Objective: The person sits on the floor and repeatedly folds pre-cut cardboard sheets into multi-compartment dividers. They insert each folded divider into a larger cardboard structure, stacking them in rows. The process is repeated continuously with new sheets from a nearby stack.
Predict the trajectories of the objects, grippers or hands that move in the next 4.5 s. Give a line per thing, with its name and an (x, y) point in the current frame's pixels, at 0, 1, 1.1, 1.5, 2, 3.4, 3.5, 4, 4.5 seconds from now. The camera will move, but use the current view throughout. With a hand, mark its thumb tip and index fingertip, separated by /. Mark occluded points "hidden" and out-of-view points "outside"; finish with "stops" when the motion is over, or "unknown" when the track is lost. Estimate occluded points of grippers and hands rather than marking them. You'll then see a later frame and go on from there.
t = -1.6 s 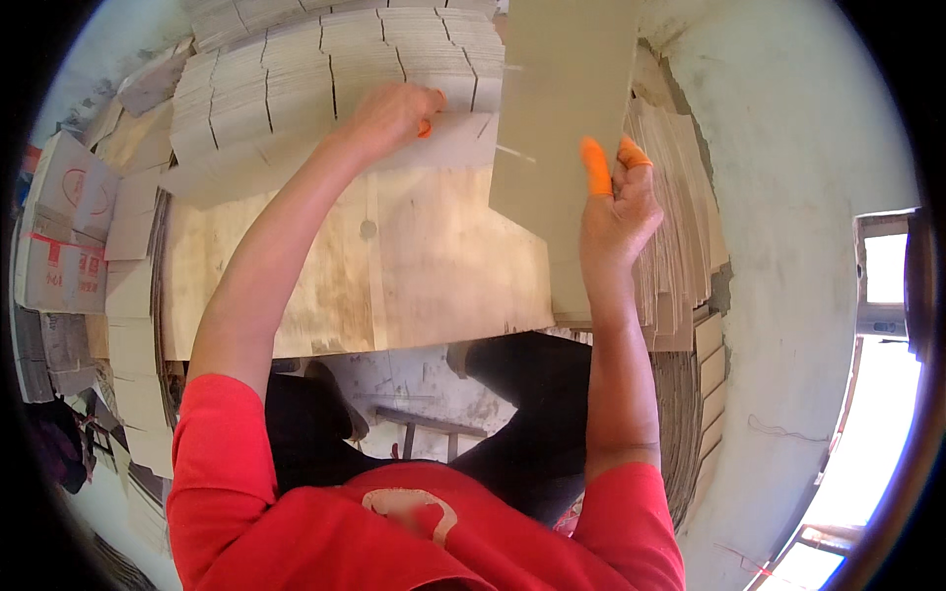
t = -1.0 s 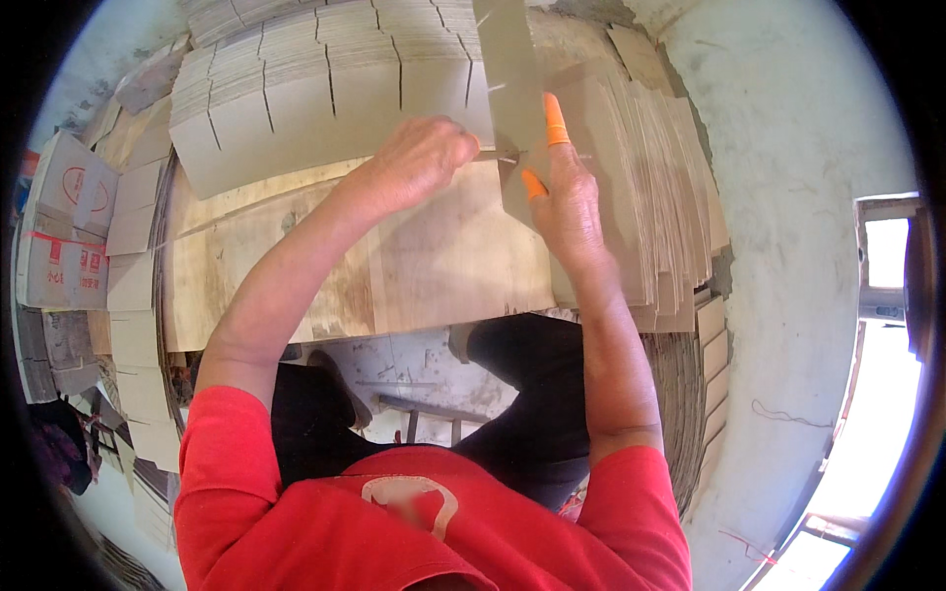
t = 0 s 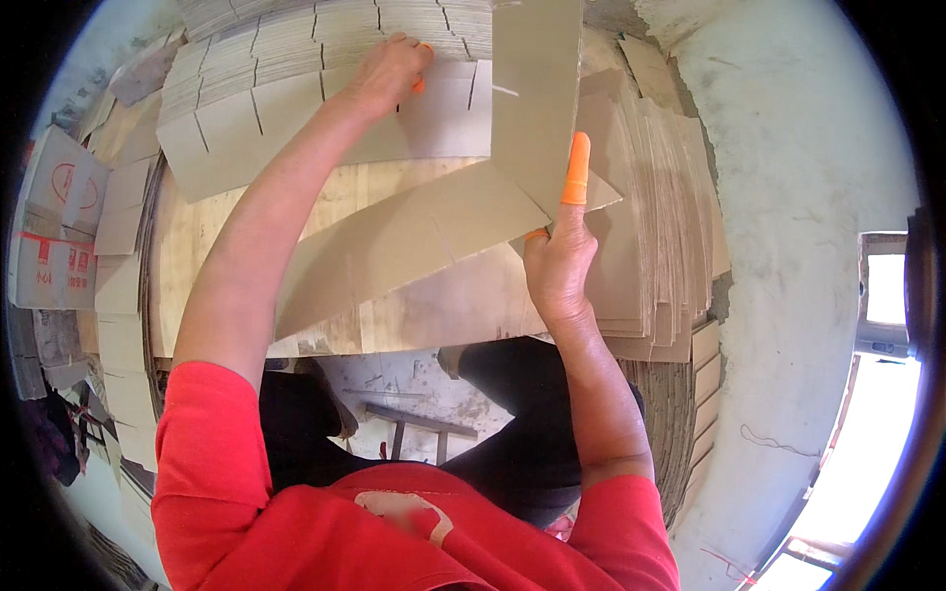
short slotted cardboard sheet: (535, 115) (520, 122) (518, 122) (519, 142) (513, 126) (495, 212) (501, 218) (486, 270) (486, 270)
long slotted cardboard strip: (414, 236) (403, 269) (402, 270) (396, 275) (408, 276) (373, 340) (375, 348) (356, 340) (356, 340)
long slotted cardboard strip: (303, 121) (288, 152) (287, 154) (332, 154) (373, 194) (365, 224) (367, 228) (285, 224) (285, 224)
long slotted cardboard strip: hidden hidden hidden hidden (307, 118) (292, 169) (289, 187) (333, 208) (228, 268)
short slotted cardboard sheet: hidden hidden hidden hidden hidden hidden hidden (609, 213) (595, 192)
left hand: (411, 83)/(415, 65) (417, 108)/(419, 109) (417, 110)/(419, 110) (469, 165)/(455, 140) (417, 87)/(427, 56) (417, 130)/(418, 118) (413, 145)/(413, 133) (378, 172)/(375, 130) (298, 318)/(279, 275)
right hand: (540, 224)/(588, 148) (542, 227)/(569, 157) (544, 232)/(563, 160) (541, 255)/(553, 175) (530, 256)/(549, 187) (535, 314)/(540, 238) (545, 319)/(546, 241) (589, 272)/(629, 230) (628, 244)/(653, 240)

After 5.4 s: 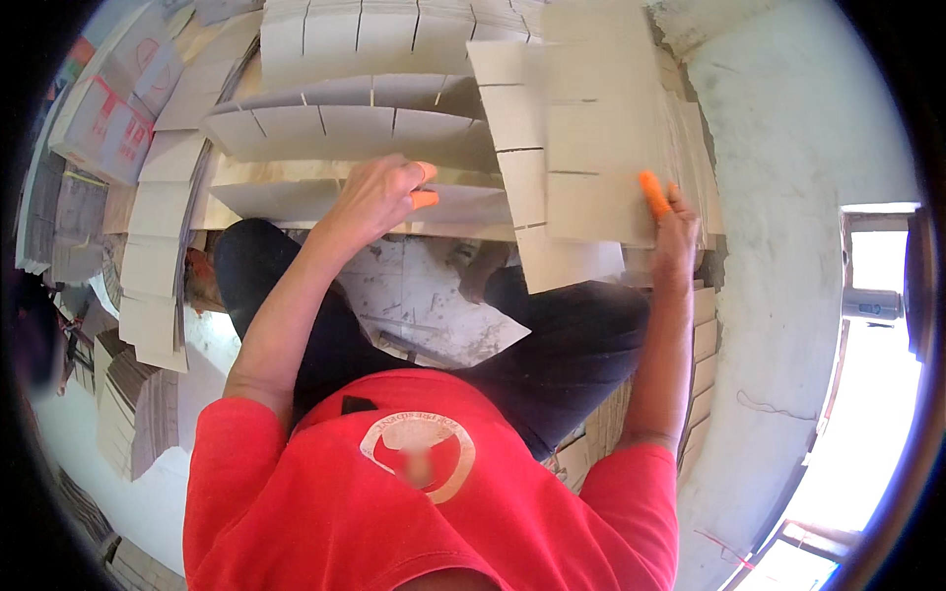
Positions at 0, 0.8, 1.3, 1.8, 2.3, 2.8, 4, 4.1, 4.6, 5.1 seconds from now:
long slotted cardboard strip: (328, 202) (378, 205) (372, 208) (347, 201) (347, 201) (347, 201) (347, 201) (347, 201) (363, 185) (376, 191)
long slotted cardboard strip: (362, 92) (362, 92) (362, 92) (362, 92) (328, 103) (336, 99) (340, 94) (339, 96) (307, 83) (307, 83)
short slotted cardboard sheet: (603, 126) (483, 127) (449, 123) (441, 122) (424, 119) (411, 118) (390, 117) (389, 120) stops
left hand: (432, 194)/(426, 176) (377, 193)/(378, 169) (375, 196)/(380, 182) (343, 130)/(343, 122) (349, 90)/(338, 81) (340, 87)/(335, 85) (348, 76)/(346, 62) (346, 77)/(346, 62) (357, 172)/(360, 164) (376, 162)/(375, 154)
right hand: (656, 192)/(649, 177) (533, 183)/(569, 109) (497, 175)/(525, 105) (495, 182)/(522, 110) (491, 190)/(507, 116) (504, 192)/(482, 113) (458, 163)/(445, 95) (459, 166)/(443, 101) (450, 176)/(440, 99) (451, 191)/(445, 116)

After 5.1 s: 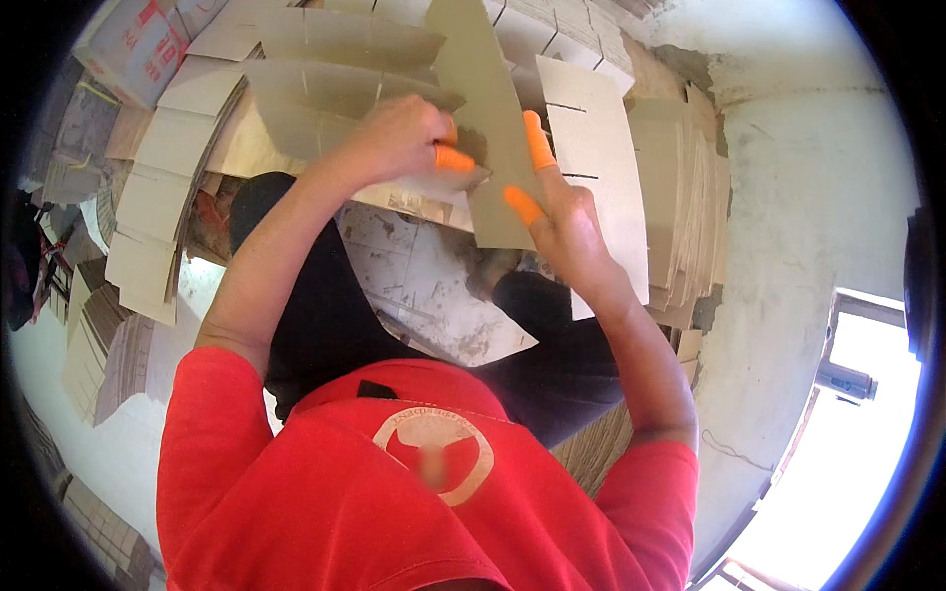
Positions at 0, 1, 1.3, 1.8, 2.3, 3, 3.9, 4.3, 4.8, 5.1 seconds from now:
long slotted cardboard strip: (429, 174) (403, 176) (403, 176) (403, 176) (403, 176) (408, 177) (403, 170) (408, 168) (417, 171) (420, 168)
long slotted cardboard strip: (384, 44) (396, 57) (398, 60) (434, 66) stops
short slotted cardboard sheet: (488, 118) (470, 109) (465, 111) (456, 140) (482, 135) stops
short slotted cardboard sheet: (599, 170) (599, 170) (599, 170) (599, 170) (597, 191) (644, 179) (571, 157) (570, 161) (547, 147) (573, 192)
left hand: (438, 146)/(439, 137) (402, 37)/(407, 20) (391, 44)/(395, 35) (416, 57)/(423, 33) (462, 117)/(469, 73) (517, 211)/(521, 193) (513, 197)/(519, 194) (517, 190)/(515, 191) (515, 194)/(520, 189) (522, 192)/(530, 171)
right hand: (517, 199)/(534, 125) (484, 114)/(494, 72) (487, 119)/(488, 85) (464, 122)/(468, 115) (607, 183)/(652, 153) (648, 132)/(675, 92) (565, 121)/(567, 81) (568, 133)/(569, 97) (558, 206)/(556, 150) (607, 171)/(607, 148)

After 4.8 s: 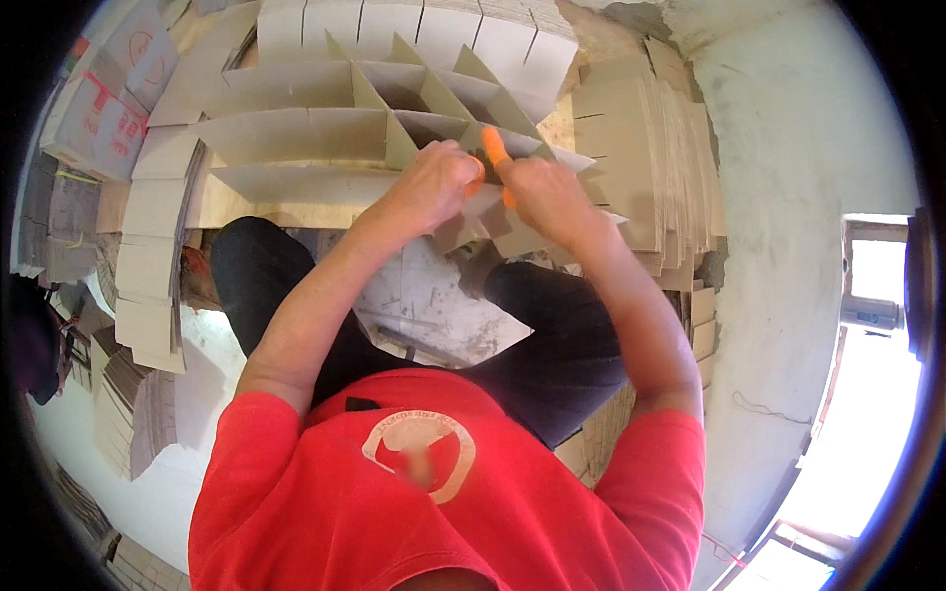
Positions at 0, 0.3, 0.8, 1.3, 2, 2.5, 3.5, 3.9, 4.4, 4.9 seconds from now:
long slotted cardboard strip: (370, 188) (370, 184) (398, 186) (398, 186) (356, 190) (327, 191) (274, 195) (274, 195) (274, 195) (327, 188)
long slotted cardboard strip: (362, 134) (362, 134) (362, 134) (362, 134) (362, 134) (362, 134) (306, 138) (307, 126) (293, 123) (377, 133)
short slotted cardboard sheet: (466, 133) (482, 158) stops
short slotted cardboard sheet: (618, 155) (618, 155) (626, 158) (641, 150) (405, 97) (319, 117) (324, 118) (313, 121) (309, 117) (325, 134)
left hand: (467, 188)/(471, 181) (472, 184)/(476, 162) (511, 201)/(522, 139) (330, 145)/(320, 108) (317, 176)/(315, 162) (322, 169)/(320, 157) (278, 100)/(276, 78) (268, 124)/(276, 114) (284, 107)/(276, 92) (319, 168)/(318, 162)
right hand: (514, 189)/(498, 134) (557, 142)/(554, 119) (638, 187)/(660, 184) (674, 171)/(680, 175) (494, 107)/(506, 36) (393, 104)/(397, 67) (394, 131)/(418, 132) (391, 135)/(414, 127) (366, 110)/(354, 98) (360, 146)/(360, 136)

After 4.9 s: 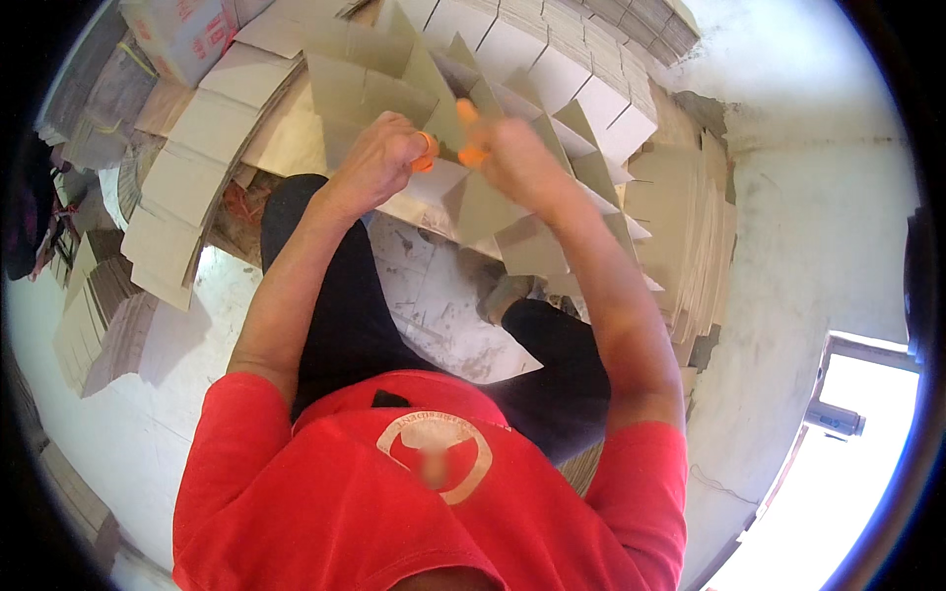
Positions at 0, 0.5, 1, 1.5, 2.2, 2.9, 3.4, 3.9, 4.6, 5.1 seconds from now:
short slotted cardboard sheet: (596, 185) (596, 185) (596, 185) (596, 185) (596, 185) (596, 185) (596, 185) (564, 173) hidden hidden
long slotted cardboard strip: (440, 185) (497, 206) (497, 206) (497, 206) (372, 161) (375, 156) (383, 159) (445, 171) hidden hidden
long slotted cardboard strip: (414, 103) (414, 103) (414, 103) (414, 103) (414, 103) (414, 103) (414, 103) (440, 114) hidden hidden
long slotted cardboard strip: (392, 56) (392, 56) (392, 56) (392, 56) (392, 56) (392, 56) (392, 56) (451, 74) hidden hidden
short slotted cardboard sheet: (525, 241) (525, 241) (525, 241) (525, 241) (525, 241) (525, 241) (525, 241) (471, 127) hidden hidden
short slotted cardboard sheet: (555, 188) (555, 188) (555, 188) (555, 188) (555, 188) (555, 188) (555, 188) (527, 162) hidden hidden
short slotted cardboard sheet: (451, 133) (454, 160) (454, 160) (454, 160) (454, 160) (454, 160) (454, 160) (444, 128) hidden hidden
short slotted cardboard sheet: hidden (665, 206) (672, 223) (587, 103) (419, 81) (400, 90) (387, 108) (396, 120) hidden hidden
cardboard grid divider: hidden hidden hidden hidden hidden hidden (432, 133) (439, 123) (503, 101) (203, 93)
left hand: (423, 159)/(425, 153) (441, 184)/(480, 135) (426, 165)/(434, 106) (352, 140)/(355, 96) (356, 131)/(358, 115) (361, 132)/(363, 118) (367, 127)/(370, 109) (371, 129)/(393, 73) (402, 88)/(432, 68) (220, 109)/(227, 69)
right hand: (473, 157)/(474, 147) (679, 224)/(698, 212) (676, 266)/(697, 274) (647, 152)/(675, 106) (445, 97)/(466, 47) (423, 121)/(427, 76) (400, 156)/(402, 113) (541, 78)/(582, 66) (596, 192)/(588, 136) (671, 216)/(682, 192)

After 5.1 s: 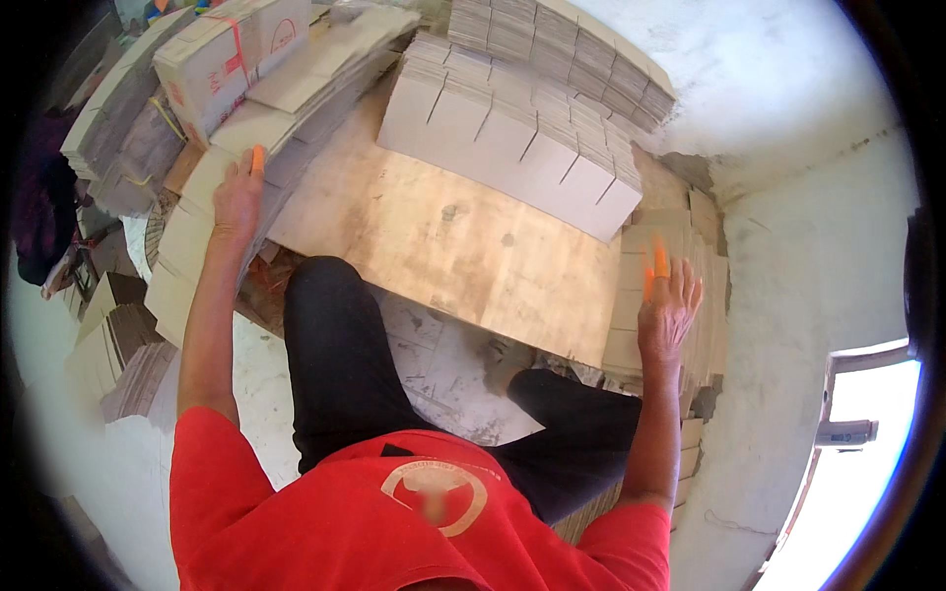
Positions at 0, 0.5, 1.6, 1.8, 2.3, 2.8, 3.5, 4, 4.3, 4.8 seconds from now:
cardboard grid divider: (236, 170) (273, 159) (377, 136) stops
short slotted cardboard sheet: (647, 288) (652, 296) (682, 236) (670, 234) (664, 236) (661, 236) (639, 231) (652, 220) stops
long slotted cardboard strip: (503, 155) (503, 155) (490, 155) (485, 152) (488, 152) (476, 178) (500, 219) (531, 262) (543, 269) (542, 270)
long slotted cardboard strip: hidden hidden hidden hidden hidden (598, 172) (598, 172) (598, 172) (567, 160) (582, 164)
left hand: (248, 183)/(256, 147) (269, 202)/(266, 185) (566, 180)/(580, 155) (565, 166)/(578, 153) (579, 166)/(581, 164) (568, 211)/(566, 209) (597, 256)/(595, 255) (583, 179)/(589, 158) (566, 166)/(579, 156) (575, 167)/(581, 166)
right hand: (656, 279)/(664, 256) (655, 334)/(683, 324) (679, 278)/(706, 270) (669, 274)/(698, 262) (661, 271)/(692, 256) (659, 270)/(692, 252) (635, 277)/(661, 251) (635, 285)/(668, 254) (634, 278)/(671, 249) (636, 281)/(678, 249)

